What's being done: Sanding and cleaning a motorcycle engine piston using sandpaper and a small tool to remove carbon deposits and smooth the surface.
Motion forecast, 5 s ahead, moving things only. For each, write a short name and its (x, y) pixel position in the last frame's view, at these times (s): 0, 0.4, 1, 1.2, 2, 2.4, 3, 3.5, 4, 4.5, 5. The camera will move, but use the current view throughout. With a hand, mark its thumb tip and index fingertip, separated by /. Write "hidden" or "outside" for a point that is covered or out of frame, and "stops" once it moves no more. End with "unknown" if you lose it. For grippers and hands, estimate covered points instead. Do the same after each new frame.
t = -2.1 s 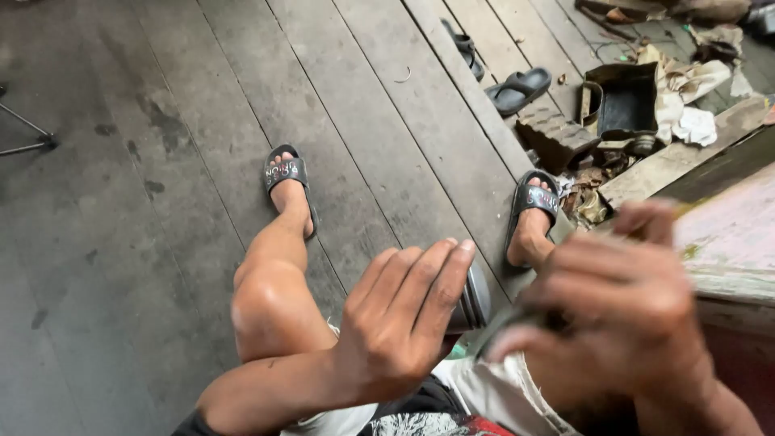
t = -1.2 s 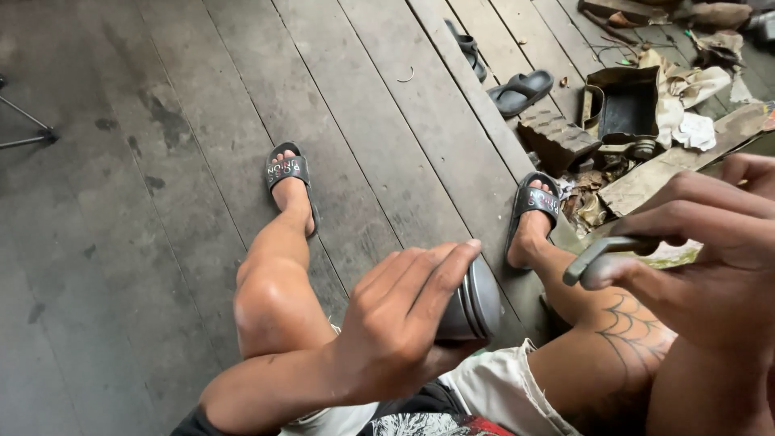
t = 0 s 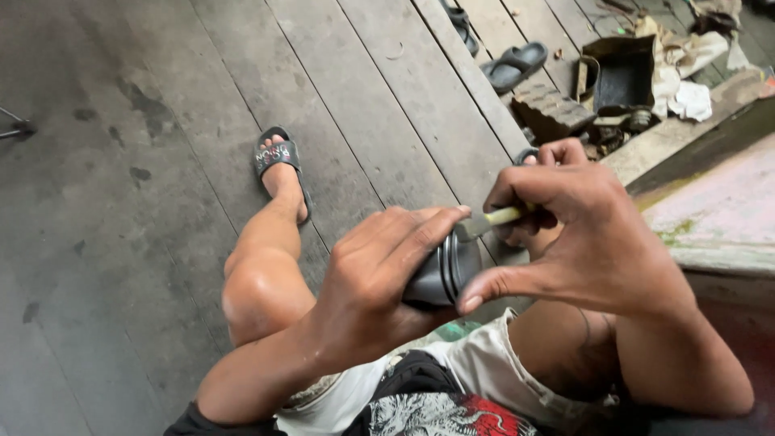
grey metal engine piston: (438, 274) (476, 276) (488, 270) (486, 263) (452, 246) (454, 249) (452, 260) (458, 258) (457, 252) stops
yellow-handled tool with sandpaper tip: (501, 217) (559, 264) (584, 274) (554, 261) (533, 225) (515, 260) (554, 241) (536, 255) (533, 250) (530, 251) (525, 262)
left hand: (477, 300)/(463, 212) (508, 298)/(503, 219) (513, 286)/(513, 211) (516, 279)/(508, 205) (475, 263)/(458, 180) (473, 271)/(457, 184) (480, 285)/(455, 196) (483, 283)/(461, 195) (472, 272)/(461, 188) (479, 275)/(461, 191) (472, 276)/(462, 190)
right hand: (461, 318)/(507, 245) (535, 306)/(564, 257) (538, 277)/(591, 282) (523, 276)/(555, 245) (478, 251)/(523, 228) (466, 286)/(513, 257) (512, 262)/(555, 244) (484, 286)/(527, 268) (472, 281)/(527, 254) (473, 282)/(527, 256) (466, 283)/(525, 272)

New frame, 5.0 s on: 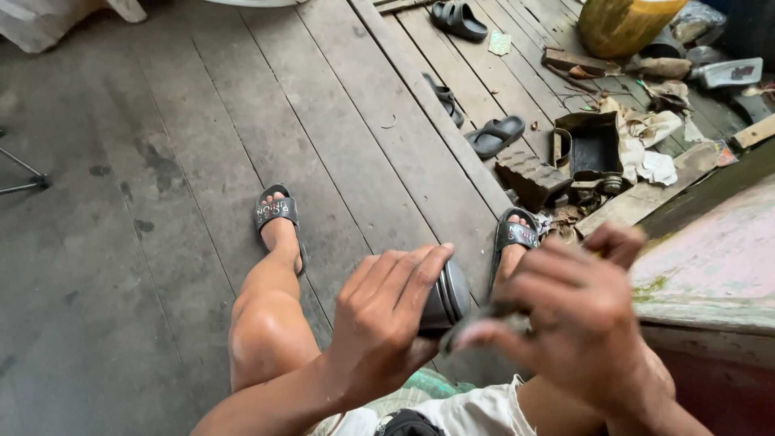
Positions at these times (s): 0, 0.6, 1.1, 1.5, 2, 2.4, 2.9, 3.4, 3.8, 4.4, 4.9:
grey metal engine piston: (442, 302) (445, 305) (444, 308) (443, 311) (445, 312) (448, 313) (448, 314) (445, 310) (441, 306) (440, 318) (450, 346)
yellow-handled tool with sandpaper tip: (503, 312) (515, 309) (520, 307) (502, 333) (504, 333) (529, 299) (520, 310) (515, 313) (517, 312) (506, 330) (538, 312)
left hand: (456, 325)/(446, 246) (456, 324)/(450, 247) (463, 330)/(451, 251) (456, 337)/(451, 256) (459, 337)/(453, 256) (468, 335)/(453, 256) (468, 334)/(453, 256) (461, 334)/(451, 253) (462, 336)/(448, 249) (458, 359)/(454, 266) (487, 410)/(483, 328)
right hand: (450, 331)/(503, 322) (466, 325)/(513, 318) (471, 324)/(512, 317) (455, 356)/(499, 337) (454, 362)/(499, 340) (474, 319)/(520, 316) (468, 325)/(513, 321) (469, 335)/(520, 323) (478, 321)/(513, 312) (464, 358)/(512, 341) (504, 331)/(535, 329)

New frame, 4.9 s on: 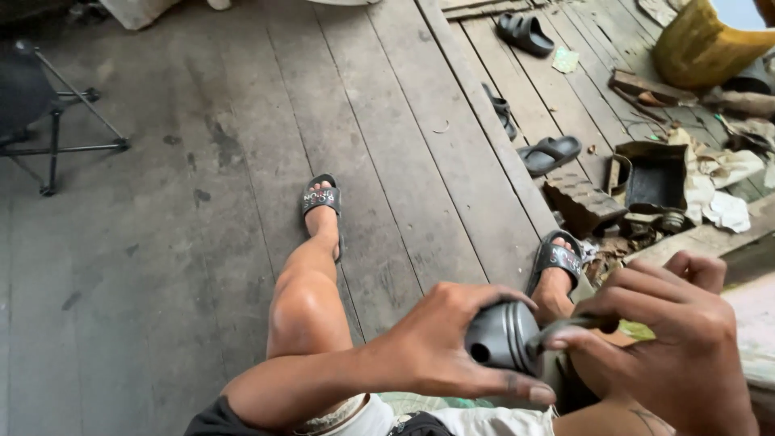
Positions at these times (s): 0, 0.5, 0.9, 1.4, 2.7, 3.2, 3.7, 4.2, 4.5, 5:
grey metal engine piston: (500, 337) (494, 358) (479, 340) (480, 329) (487, 352) (488, 359) (494, 341) (494, 344) (484, 336) (488, 332)
yellow-handled tool with sandpaper tip: (591, 322) (618, 324) (560, 311) (558, 291) (557, 321) (573, 319) (579, 282) (581, 290) (557, 318) (570, 312)
left hand: (536, 399)/(533, 327) (505, 297)/(525, 334) (489, 272)/(503, 321) (486, 266)/(512, 305) (501, 298)/(514, 319) (512, 327)/(532, 318) (497, 286)/(522, 319) (499, 298)/(523, 317) (495, 292)/(517, 311) (499, 291)/(519, 301)
right hand: (552, 337)/(585, 338) (597, 306)/(620, 342) (514, 283)/(565, 326) (533, 241)/(553, 295) (518, 275)/(553, 327) (511, 338)/(548, 326) (554, 248)/(587, 303) (559, 242)/(568, 280) (524, 278)/(563, 328) (543, 267)/(554, 307)

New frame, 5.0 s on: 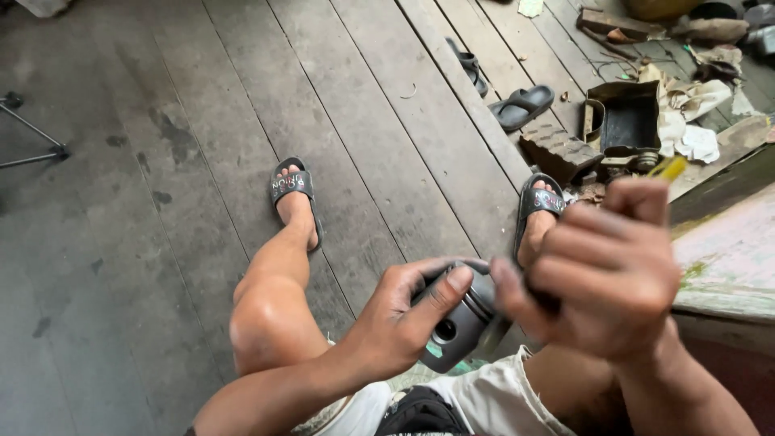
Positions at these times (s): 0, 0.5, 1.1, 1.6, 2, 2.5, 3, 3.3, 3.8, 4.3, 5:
grey metal engine piston: (458, 323) (458, 323) (451, 307) (435, 293) (444, 294) (450, 296) (454, 304) (461, 303) (457, 302) (454, 298) (449, 292)
yellow-handled tool with sandpaper tip: (539, 294) (555, 259) (591, 180) (549, 263) (513, 294) (516, 303) (538, 273) (509, 314) (544, 276) (524, 300) (509, 311)
left hand: (463, 280)/(489, 283) (461, 280)/(486, 279) (458, 289)/(478, 264) (486, 324)/(447, 229) (469, 314)/(452, 230) (469, 308)/(453, 235) (483, 310)/(458, 245) (465, 300)/(463, 244) (483, 309)/(461, 243) (466, 306)/(457, 237) (455, 310)/(451, 233)
right hand: (506, 251)/(522, 290) (528, 210)/(535, 256) (535, 158)/(587, 210) (502, 295)/(538, 282) (462, 337)/(506, 301) (463, 327)/(501, 311) (480, 294)/(526, 273) (457, 360)/(500, 318) (490, 299)/(533, 276) (470, 322)/(519, 304) (457, 339)/(503, 309)

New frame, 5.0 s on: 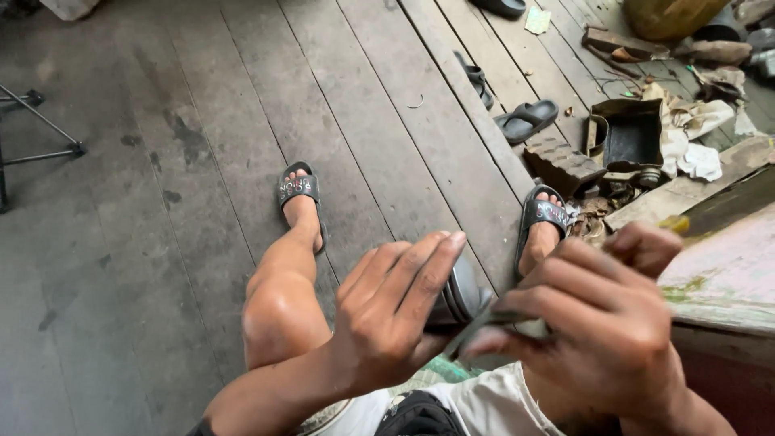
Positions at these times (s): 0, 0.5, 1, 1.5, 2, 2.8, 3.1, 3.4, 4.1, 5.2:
grey metal engine piston: (453, 294) (455, 300) (473, 324) (455, 312) (463, 301) (455, 297) (454, 297) (453, 294) (456, 300) (467, 303)
yellow-handled tool with sandpaper tip: (511, 315) (592, 214) (554, 274) (556, 295) (557, 287) (539, 297) (527, 317) (550, 287) (564, 284) (556, 290)
left hand: (458, 313)/(457, 236) (487, 314)/(466, 239) (496, 339)/(500, 311) (497, 357)/(483, 258) (488, 327)/(470, 242) (487, 322)/(467, 240) (475, 321)/(464, 241) (485, 317)/(464, 235) (488, 324)/(467, 246) (483, 315)/(471, 257)
right hand: (459, 340)/(504, 313) (557, 213)/(591, 212) (511, 294)/(536, 276) (507, 316)/(541, 295) (511, 305)/(556, 290) (492, 312)/(529, 298) (476, 334)/(518, 314) (504, 284)/(538, 287) (505, 294)/(554, 275) (516, 286)/(546, 291)

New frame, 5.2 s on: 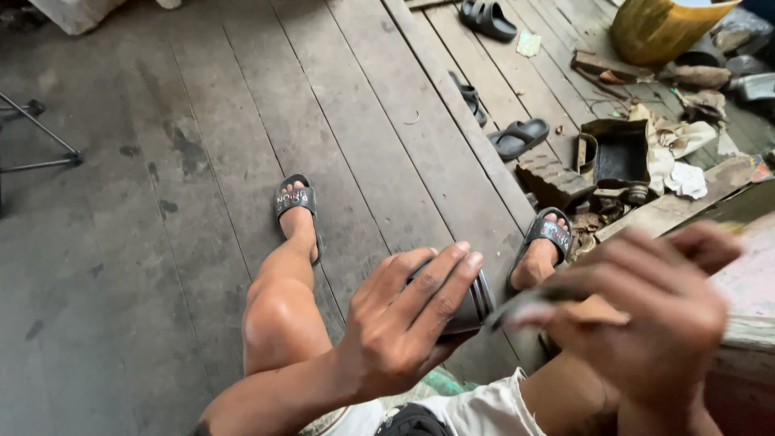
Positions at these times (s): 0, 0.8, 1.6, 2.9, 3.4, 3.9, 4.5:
grey metal engine piston: (466, 305) (468, 308) (460, 322) (449, 300) (458, 291) (451, 290) (449, 290)
yellow-handled tool with sandpaper tip: (552, 293) (570, 244) (508, 303) (562, 259) (489, 253) (496, 261) (527, 255)
left hand: (481, 317)/(471, 260) (485, 326)/(479, 257) (482, 342)/(484, 267) (484, 324)/(473, 250) (480, 315)/(469, 244) (475, 362)/(463, 220) (489, 337)/(456, 230)
right hand: (513, 290)/(542, 295) (541, 270)/(546, 245) (475, 310)/(481, 300) (527, 284)/(493, 243) (475, 333)/(454, 251) (467, 336)/(469, 260) (533, 277)/(498, 261)

